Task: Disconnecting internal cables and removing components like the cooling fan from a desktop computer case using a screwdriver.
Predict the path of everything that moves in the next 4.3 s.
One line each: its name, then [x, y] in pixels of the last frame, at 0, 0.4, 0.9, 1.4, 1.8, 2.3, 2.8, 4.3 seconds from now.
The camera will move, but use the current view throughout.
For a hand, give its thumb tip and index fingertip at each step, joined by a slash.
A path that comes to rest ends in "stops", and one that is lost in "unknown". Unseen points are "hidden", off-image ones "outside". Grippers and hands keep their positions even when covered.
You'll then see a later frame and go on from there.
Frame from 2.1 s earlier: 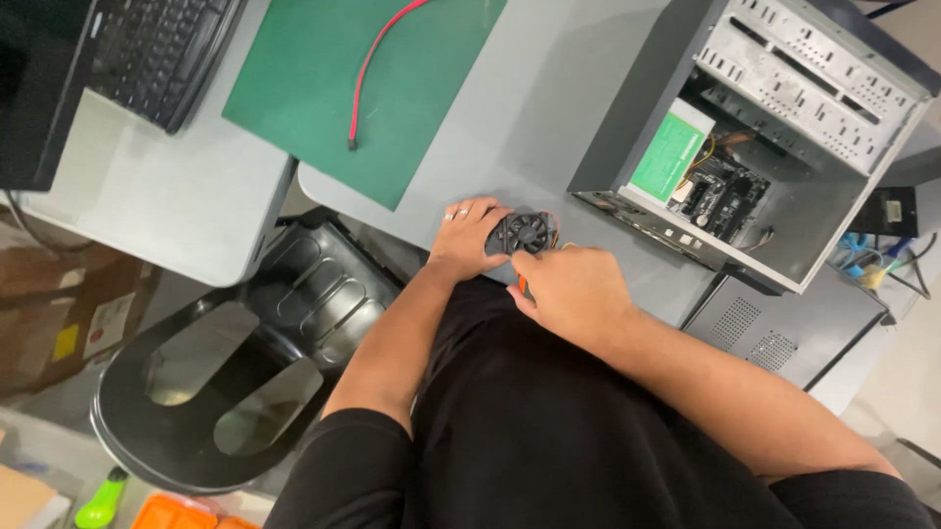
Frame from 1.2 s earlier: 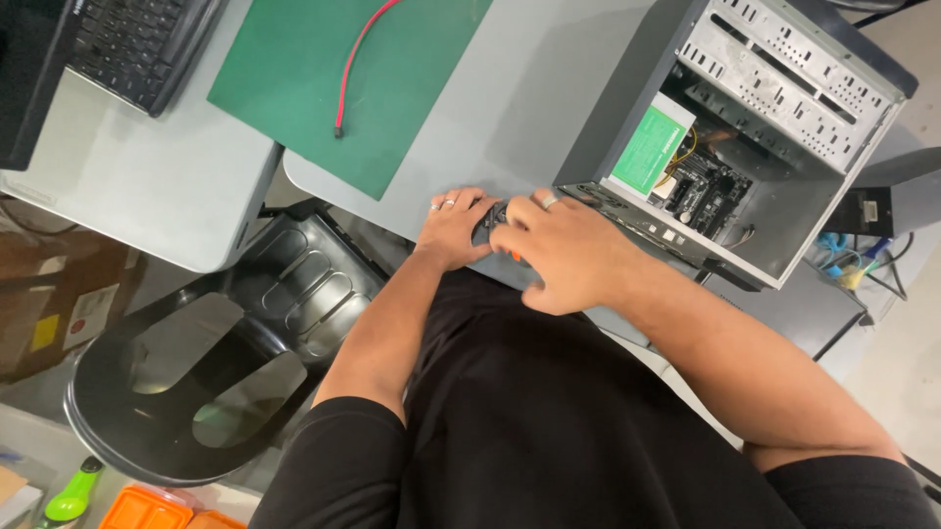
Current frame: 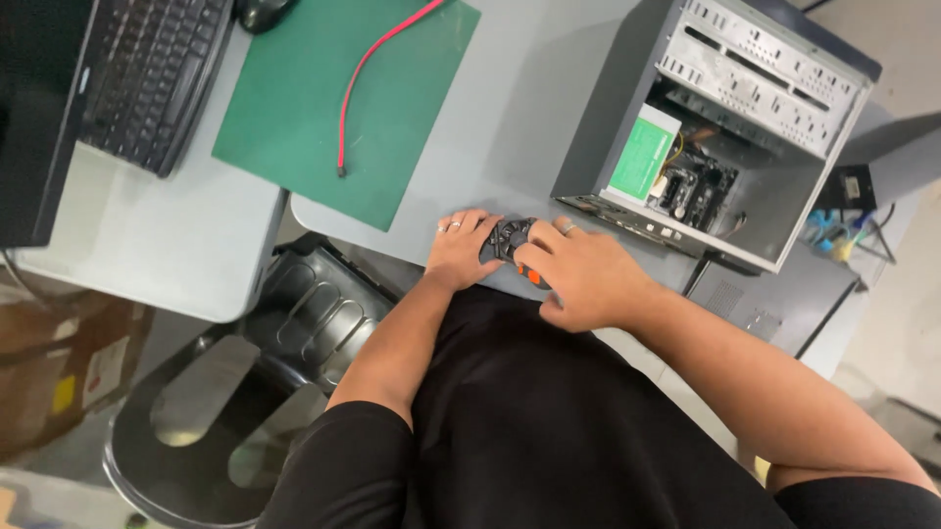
small black cooling fan with wire: [510, 240] [514, 241] [515, 239] [520, 240] [519, 239] [518, 234] [516, 233] [505, 259]
orange and black screwdriver: [531, 273] [529, 268] [528, 269] [528, 272] [553, 279] [558, 285] [589, 316] [572, 259]
left hand: [500, 267]/[499, 217] [495, 266]/[497, 218] [494, 265]/[497, 217] [497, 264]/[498, 216] [496, 265]/[498, 217] [502, 267]/[506, 211] [502, 262]/[499, 227] [497, 281]/[509, 238]
right hand: [547, 301]/[534, 265] [518, 307]/[528, 260] [521, 280]/[543, 258] [534, 295]/[546, 280] [578, 305]/[568, 292] [573, 314]/[568, 292] [615, 329]/[613, 316] [588, 257]/[589, 255]

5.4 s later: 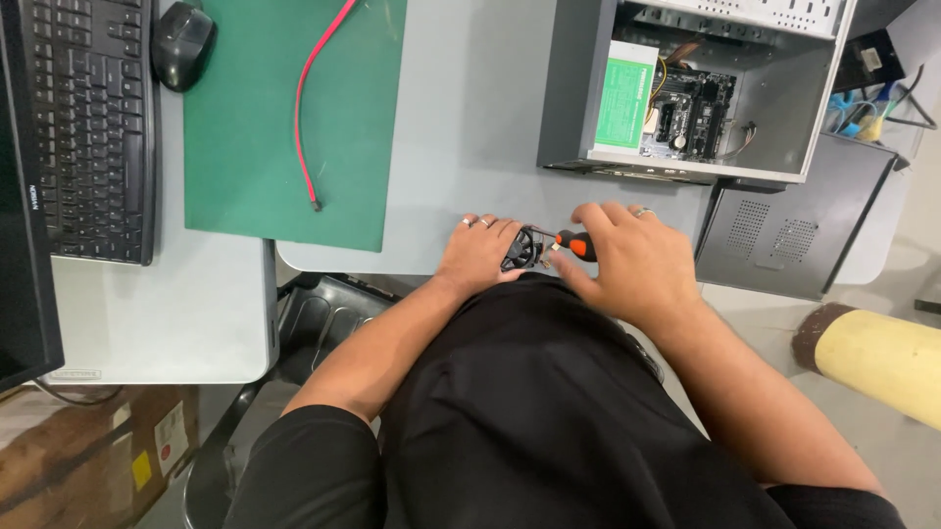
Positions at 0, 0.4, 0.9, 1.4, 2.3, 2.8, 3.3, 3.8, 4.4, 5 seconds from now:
small black cooling fan with wire: [519, 248] [519, 247] [517, 245] [512, 237] [515, 237] [515, 238] [514, 235] stops
orange and black screwdriver: [568, 241] [573, 237] [566, 241] [586, 263] [575, 272] [563, 272] [558, 267] [562, 270] [568, 262] [565, 261]
left hand: [520, 273]/[517, 225] [520, 272]/[517, 222] [519, 270]/[514, 220] [516, 262]/[507, 214] [518, 261]/[509, 213] [519, 263]/[510, 214] [518, 261]/[509, 213] stops
right hand: [559, 258]/[582, 224] [571, 245]/[587, 221] [576, 271]/[566, 227] [597, 269]/[606, 257] [582, 292]/[590, 272] [570, 290]/[570, 268] [568, 288]/[573, 273] [577, 296]/[571, 257] [570, 274]/[588, 234] [575, 275]/[584, 253]

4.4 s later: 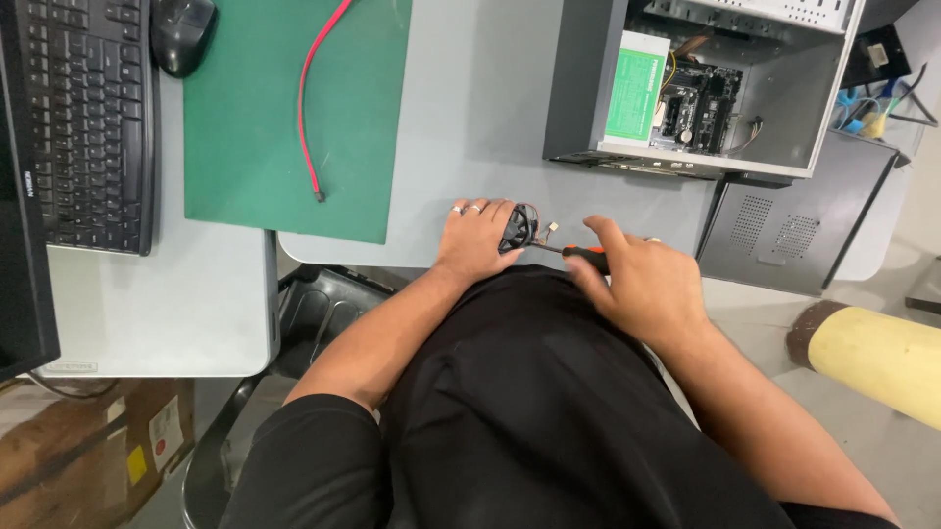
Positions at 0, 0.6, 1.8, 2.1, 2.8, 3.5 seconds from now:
small black cooling fan with wire: [516, 226] [513, 223] [500, 211] [455, 206] [426, 194] [375, 144]
orange and black screwdriver: [573, 254] [571, 253] [606, 252] [611, 245] [616, 235] [598, 232]
left hand: [517, 252]/[510, 204] [517, 248]/[508, 200] [519, 234]/[491, 196] [476, 219]/[444, 183] [436, 222]/[395, 170] [355, 141]/[344, 159]
right hand: [576, 266]/[594, 226] [581, 267]/[590, 245] [623, 252]/[630, 238] [634, 242]/[639, 232] [647, 231]/[645, 226] [629, 227]/[628, 224]

